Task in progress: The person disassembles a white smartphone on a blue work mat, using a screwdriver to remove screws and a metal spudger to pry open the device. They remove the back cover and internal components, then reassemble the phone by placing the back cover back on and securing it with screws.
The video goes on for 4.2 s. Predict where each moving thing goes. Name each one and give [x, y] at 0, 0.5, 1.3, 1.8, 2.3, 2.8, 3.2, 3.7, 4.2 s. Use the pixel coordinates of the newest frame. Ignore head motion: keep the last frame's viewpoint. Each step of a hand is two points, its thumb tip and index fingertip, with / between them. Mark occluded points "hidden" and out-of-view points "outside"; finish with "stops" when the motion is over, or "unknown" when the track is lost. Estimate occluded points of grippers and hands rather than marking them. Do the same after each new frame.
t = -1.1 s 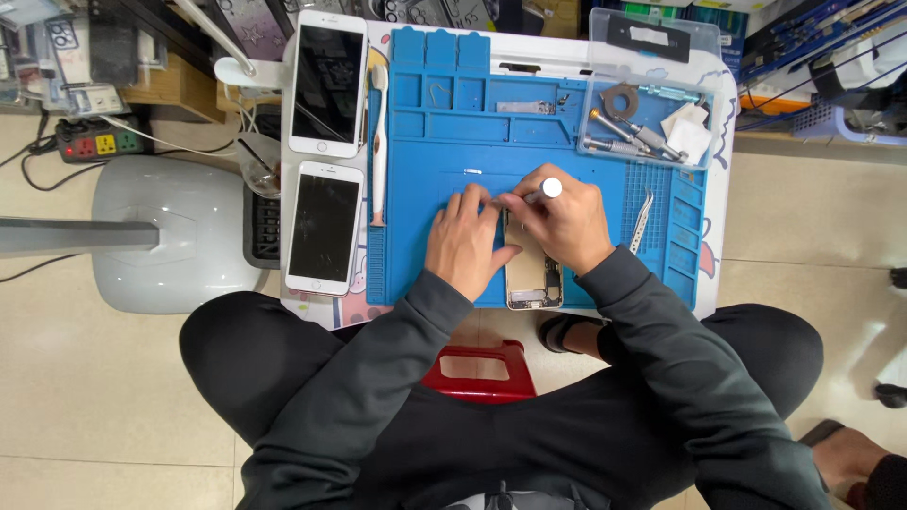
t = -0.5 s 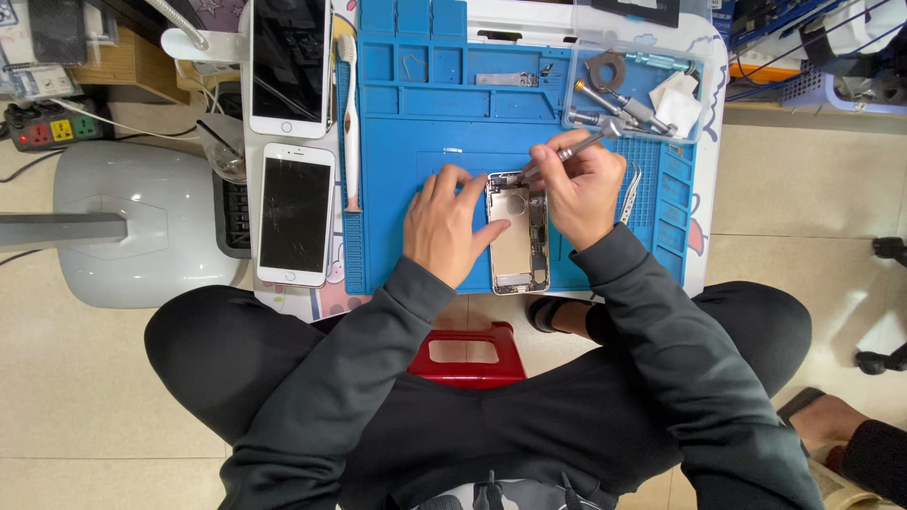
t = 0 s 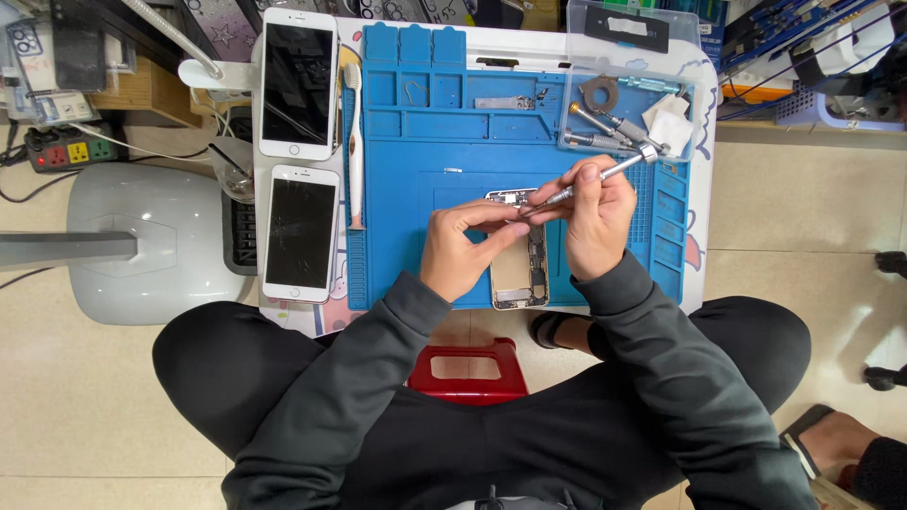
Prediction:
silver precision screwdriver: [592, 178] [592, 187] [588, 190] [590, 191] [588, 189] [553, 183] [534, 181] [528, 180] [524, 184]
left hand: [525, 227]/[524, 211] [521, 224]/[518, 213] [520, 228]/[515, 229] [522, 231]/[518, 230] [523, 230]/[517, 218] [499, 250]/[481, 201] stops
right hand: [593, 165]/[570, 182] [593, 173]/[570, 186] [597, 178]/[571, 189] [598, 177]/[572, 191] [595, 174]/[570, 188] [528, 174]/[525, 189] [508, 176]/[512, 186] [503, 176]/[505, 187] [498, 183]/[505, 186]

